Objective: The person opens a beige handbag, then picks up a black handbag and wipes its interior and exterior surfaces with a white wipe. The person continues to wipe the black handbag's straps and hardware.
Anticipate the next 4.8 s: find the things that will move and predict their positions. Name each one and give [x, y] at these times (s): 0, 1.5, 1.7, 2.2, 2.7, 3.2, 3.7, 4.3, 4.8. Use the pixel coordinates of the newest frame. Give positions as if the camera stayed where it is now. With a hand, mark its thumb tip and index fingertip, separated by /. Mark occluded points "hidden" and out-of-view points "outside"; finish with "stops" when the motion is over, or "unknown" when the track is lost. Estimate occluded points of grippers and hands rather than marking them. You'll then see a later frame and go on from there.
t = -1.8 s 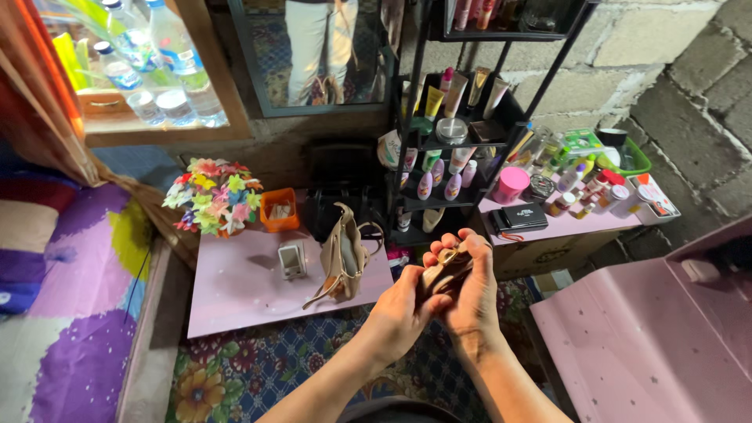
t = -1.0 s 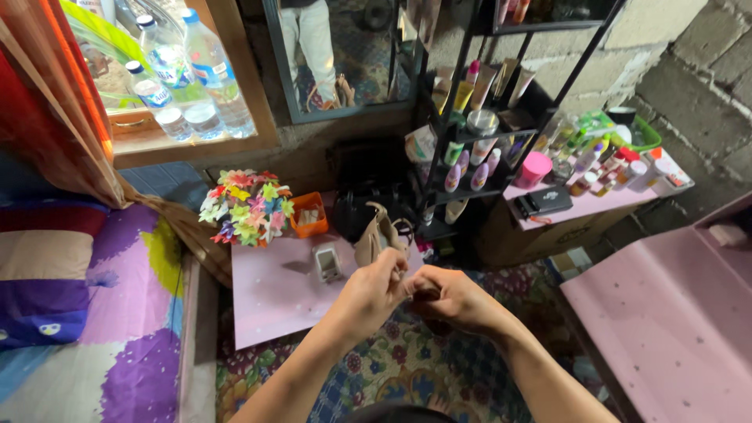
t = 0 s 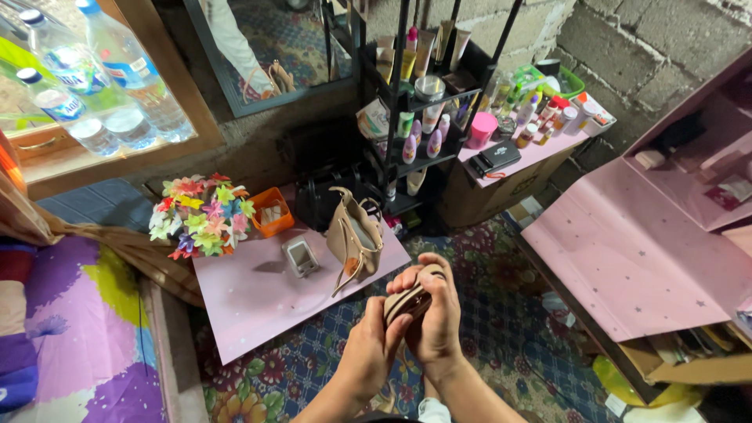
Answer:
beige shoulder strap: [411, 298] [416, 296] [419, 304] [408, 320] [400, 293] [411, 278] [408, 311] [483, 341] [533, 355]
left hand: [407, 315]/[394, 309] [413, 318]/[406, 292] [416, 327]/[405, 313] [394, 332]/[385, 313] [405, 294]/[393, 261] [408, 302]/[396, 269] [396, 335]/[382, 311] [459, 358]/[459, 330] [539, 357]/[518, 325]
right hand: [426, 275]/[421, 254] [420, 277]/[415, 268] [432, 287]/[427, 273] [400, 363]/[379, 285] [386, 302]/[383, 270] [436, 250]/[425, 245] [407, 340]/[404, 298] [484, 367]/[494, 340] [535, 371]/[530, 337]

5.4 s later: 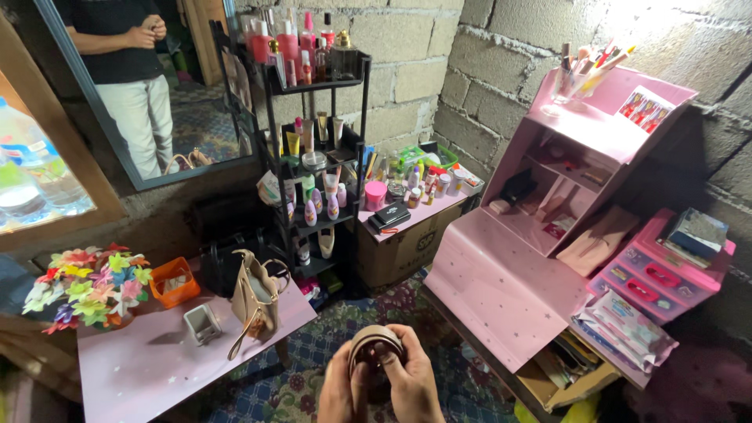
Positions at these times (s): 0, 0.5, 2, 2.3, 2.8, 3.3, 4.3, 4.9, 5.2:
beige shoulder strap: [376, 355] [362, 364] [306, 317] [293, 294] [266, 297] hidden hidden hidden hidden
beige handbag: [255, 297] [255, 297] [259, 328] [270, 331] [255, 311] [270, 303] [274, 294] [291, 325] [290, 346]
left hand: [360, 363]/[354, 341] [357, 363]/[358, 348] [266, 328]/[249, 338] [264, 335]/[262, 340] [240, 315]/[240, 318] [247, 300]/[248, 304] [241, 289]/[235, 275] [258, 319]/[250, 327] [252, 339]/[244, 357]
right hand: [381, 346]/[381, 335] [412, 353]/[373, 342] [315, 308]/[305, 318] [303, 281]/[287, 294] [266, 291]/[259, 300] [246, 300]/[248, 303] [284, 272]/[276, 271] [265, 322]/[256, 324] [266, 348]/[259, 350]

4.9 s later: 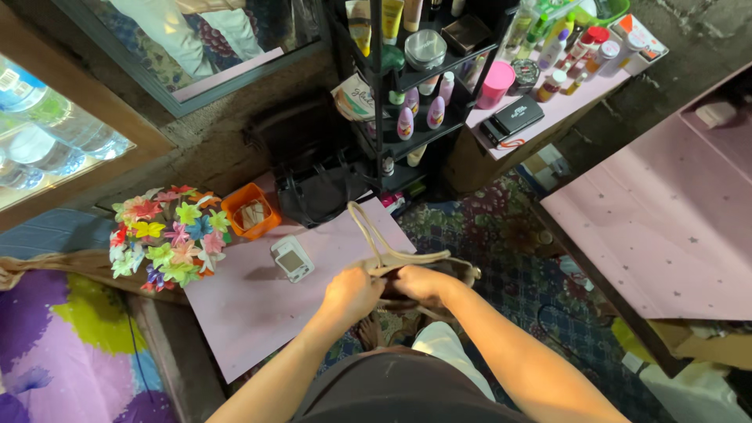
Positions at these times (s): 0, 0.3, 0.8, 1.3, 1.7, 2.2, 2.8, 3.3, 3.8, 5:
beige handbag: [411, 282] [413, 306] [394, 285] [400, 246] [398, 253] [394, 256] [388, 257] [386, 267] [388, 294] [391, 258]
left hand: [376, 282]/[365, 286] [372, 306]/[366, 325] [368, 293]/[356, 301] [370, 258]/[361, 264] [357, 258]/[351, 269] [364, 262]/[354, 268] [345, 260]/[347, 264] [369, 272]/[359, 276] [359, 293]/[353, 299] [350, 268]/[348, 269]
right hand: [384, 285]/[374, 287] [386, 310]/[377, 308] [421, 268]/[431, 264] [439, 234]/[446, 230] [461, 236]/[465, 234] [438, 251]/[437, 244] [453, 271]/[466, 249] [430, 263]/[432, 268] [420, 282]/[422, 276] [441, 234]/[439, 239]

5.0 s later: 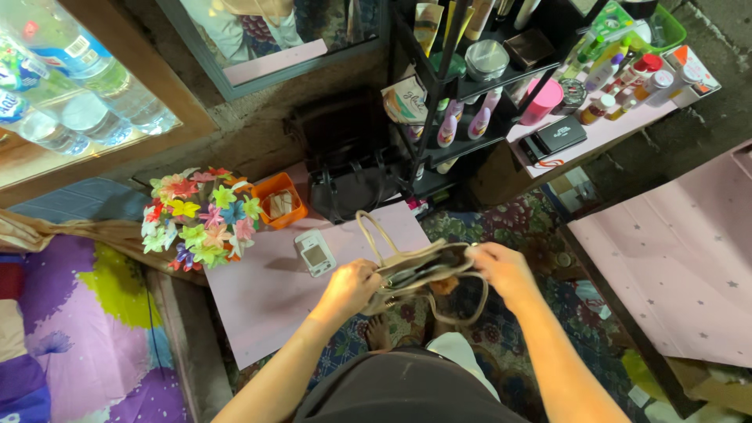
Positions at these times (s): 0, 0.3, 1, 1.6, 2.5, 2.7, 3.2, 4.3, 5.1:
beige handbag: [418, 270] [412, 252] [422, 260] [410, 261] [434, 269] [428, 280] [429, 274] [397, 267] [426, 262]
left hand: [377, 276]/[374, 277] [366, 260]/[368, 256] [368, 260]/[373, 262] [379, 262]/[373, 265] [409, 273]/[401, 277] [400, 266]/[393, 269] [397, 260]/[390, 262] [364, 251]/[362, 251] [389, 274]/[384, 273]
right hand: [473, 253]/[469, 257] [460, 296]/[477, 278] [506, 213]/[497, 213] [427, 276]/[430, 283] [426, 248]/[418, 244] [438, 281]/[431, 277] [435, 281]/[428, 276] [457, 272]/[445, 267] [440, 283]/[437, 277]

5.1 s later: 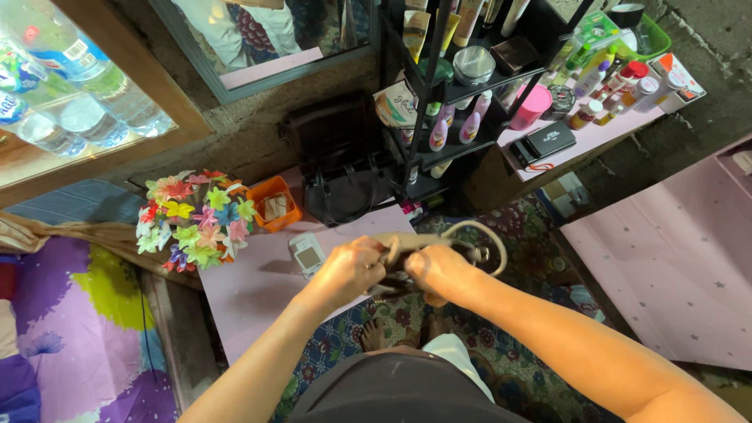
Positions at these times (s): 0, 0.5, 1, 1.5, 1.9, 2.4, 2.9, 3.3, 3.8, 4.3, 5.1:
beige handbag: [417, 258] [413, 261] [396, 268] [390, 295] [389, 248] [363, 245] [360, 246] [371, 231] [371, 225] [382, 220] [382, 220]
black handbag: [349, 190] [349, 190] [349, 190] [349, 190] [349, 190] [349, 190] [349, 190] [349, 190] [349, 190] [352, 174] [353, 173]
left hand: [380, 270]/[375, 269] [395, 280]/[389, 277] [356, 248]/[358, 238] [355, 273]/[352, 269] [315, 303]/[311, 306] [345, 341]/[341, 346] [362, 333]/[358, 337] [364, 334]/[360, 338] [362, 331]/[358, 335] [365, 328]/[362, 332] [370, 353]/[366, 358]
right hand: [432, 280]/[429, 274] [393, 256]/[380, 245] [463, 258]/[453, 239] [436, 286]/[428, 278] [422, 249]/[420, 244] [388, 258]/[392, 255] [393, 254]/[387, 251] [397, 214]/[386, 215] [400, 210]/[384, 201] [369, 181]/[365, 166] [372, 168]/[368, 160]

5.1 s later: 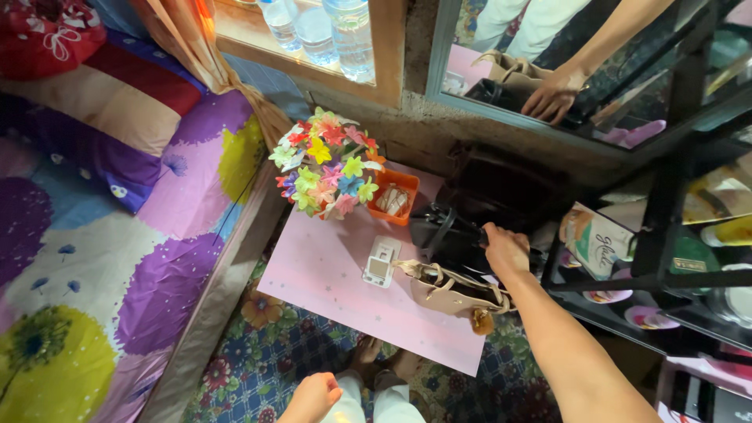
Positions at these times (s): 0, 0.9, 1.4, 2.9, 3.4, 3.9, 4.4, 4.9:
black handbag: [464, 242] [446, 214] [382, 277] [297, 414] [304, 405] [310, 397] [303, 382] [334, 326]
left hand: [341, 390]/[334, 390] [344, 363]/[338, 365] [316, 291]/[330, 252] outside outside outside [254, 357]/[266, 344] [270, 326]/[273, 314]
right hand: [486, 243]/[488, 234] [481, 214]/[480, 195] [449, 304]/[420, 271] [353, 380]/[356, 376] [358, 375]/[366, 381] [345, 371]/[360, 374] [470, 418]/[466, 400] outside/[409, 421]

